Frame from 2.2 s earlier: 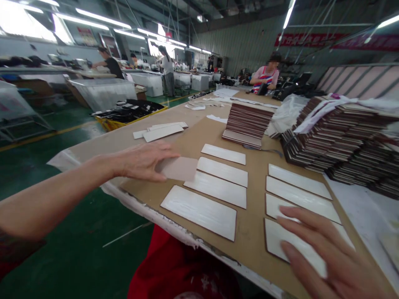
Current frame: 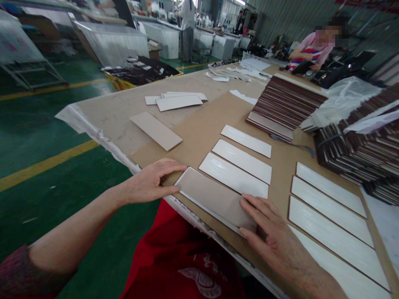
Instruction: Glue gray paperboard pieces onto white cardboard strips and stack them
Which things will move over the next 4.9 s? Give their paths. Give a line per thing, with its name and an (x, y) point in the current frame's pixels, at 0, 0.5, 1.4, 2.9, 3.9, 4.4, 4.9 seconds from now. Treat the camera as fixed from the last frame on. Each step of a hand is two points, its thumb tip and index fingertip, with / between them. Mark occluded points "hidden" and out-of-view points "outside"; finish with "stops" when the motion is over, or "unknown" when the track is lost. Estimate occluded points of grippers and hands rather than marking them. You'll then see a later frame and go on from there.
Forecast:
white cardboard strip: (213, 202) (213, 202) (213, 202) (213, 202) (216, 202) (218, 222) (275, 151)
gray paperboard piece: (215, 199) (213, 199) (217, 199) (218, 199) (222, 204) (225, 224) (287, 149)
left hand: (180, 189)/(188, 169) (180, 187)/(188, 170) (181, 187)/(187, 177) (181, 188)/(188, 178) (178, 208)/(195, 187) unknown
right hand: (244, 226)/(239, 202) (241, 226)/(236, 202) (240, 231)/(237, 206) (238, 232)/(235, 209) (236, 252)/(245, 218) (233, 262)/(239, 232) (312, 180)/(298, 167)

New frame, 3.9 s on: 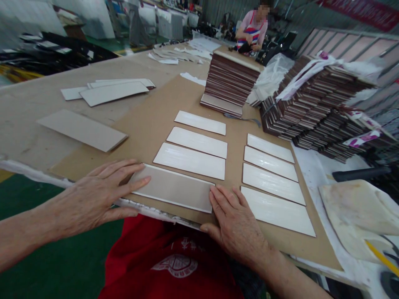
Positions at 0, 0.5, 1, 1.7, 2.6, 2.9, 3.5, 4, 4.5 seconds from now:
white cardboard strip: (171, 188) (174, 204) (211, 127) (223, 103) stops
white cardboard strip: (190, 161) (190, 161) (190, 161) (190, 161) (192, 161) (188, 177) (181, 184) stops
gray paperboard piece: (171, 187) (174, 203) (209, 128) (223, 103) stops
gray paperboard piece: (82, 130) (82, 130) (82, 130) (82, 130) (82, 130) (82, 130) (88, 131) (100, 119) (176, 168)
right hand: (200, 224)/(207, 192) (200, 233)/(203, 206) (250, 143)/(240, 135) (243, 112)/(239, 111) (223, 180)/(222, 163) (219, 198)/(219, 176) (230, 210)/(219, 192) (226, 206)/(214, 189) (213, 192)/(210, 169)

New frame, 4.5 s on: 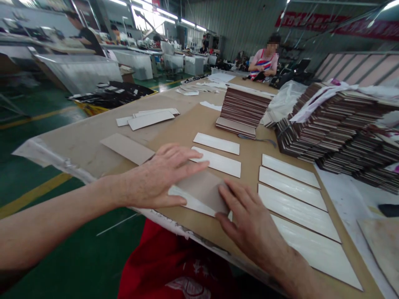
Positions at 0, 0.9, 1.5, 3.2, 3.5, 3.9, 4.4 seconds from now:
white cardboard strip: (195, 203) (195, 203) (195, 203) (195, 203) (196, 198) (191, 213) (211, 179)
gray paperboard piece: (193, 184) (192, 194) (190, 194) (196, 195) (197, 196) (192, 210) (216, 175)
left hand: (184, 193)/(204, 163) (164, 198)/(171, 173) (163, 195)/(172, 174) (174, 208)/(182, 193) (167, 206)/(177, 190) (156, 214)/(174, 198) (165, 158)/(188, 156)
right hand: (225, 210)/(222, 187) (228, 213)/(219, 195) (227, 212)/(217, 195) (203, 233)/(211, 201) (223, 225)/(225, 203) (217, 266)/(218, 217) (259, 196)/(243, 183)

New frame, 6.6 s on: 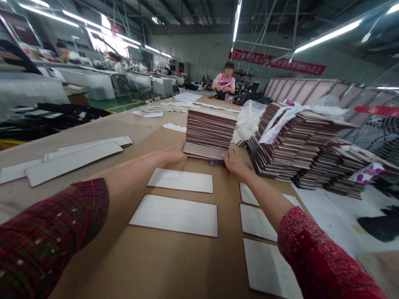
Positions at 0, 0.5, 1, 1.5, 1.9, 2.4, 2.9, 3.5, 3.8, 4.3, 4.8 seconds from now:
white cardboard strip: (175, 216) (175, 216) (175, 216) (175, 216) (175, 216) (144, 295) outside stops
gray paperboard piece: outside outside outside outside outside outside outside outside outside (191, 250) outside
left hand: (188, 158)/(191, 148) (183, 158)/(190, 144) (183, 157)/(190, 144) (185, 154)/(188, 142) (135, 197)/(142, 187) outside/(98, 266) outside/(42, 222) outside/(33, 210) outside outside/(83, 248) outside/(88, 280)
right hand: (223, 155)/(227, 151) (224, 159)/(227, 154) (223, 160)/(227, 158) (223, 158)/(226, 156) (216, 211)/(213, 195) outside/(194, 269) outside outside outside outside/(231, 267) outside

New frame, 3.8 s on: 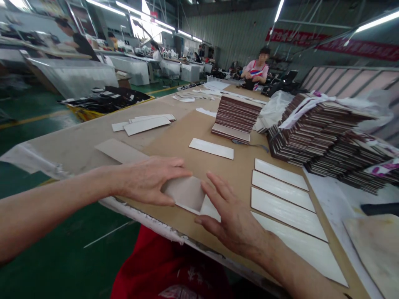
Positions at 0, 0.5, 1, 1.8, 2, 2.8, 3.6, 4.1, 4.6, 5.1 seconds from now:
white cardboard strip: (209, 209) (209, 209) (209, 209) (209, 209) (209, 209) (209, 209) (209, 209) (198, 203) (192, 224) (228, 141)
gray paperboard piece: (178, 189) (225, 168) (195, 202) (190, 201) (190, 202) (189, 201) (191, 202) (195, 204) (189, 226) (225, 144)
left hand: (174, 199)/(192, 176) (164, 188)/(173, 158) (161, 204)/(172, 175) (161, 201)/(171, 178) (161, 202)/(172, 179) (161, 200)/(171, 186) (175, 223)/(187, 202) (166, 221)/(179, 197) unknown
right hand: (201, 218)/(200, 187) (247, 200)/(245, 182) (232, 222)/(224, 202) (224, 219)/(217, 201) (225, 219)/(216, 201) (222, 225)/(216, 205) (195, 240)/(200, 206) (224, 221)/(225, 199) (219, 268)/(214, 229) (254, 155)/(246, 149)

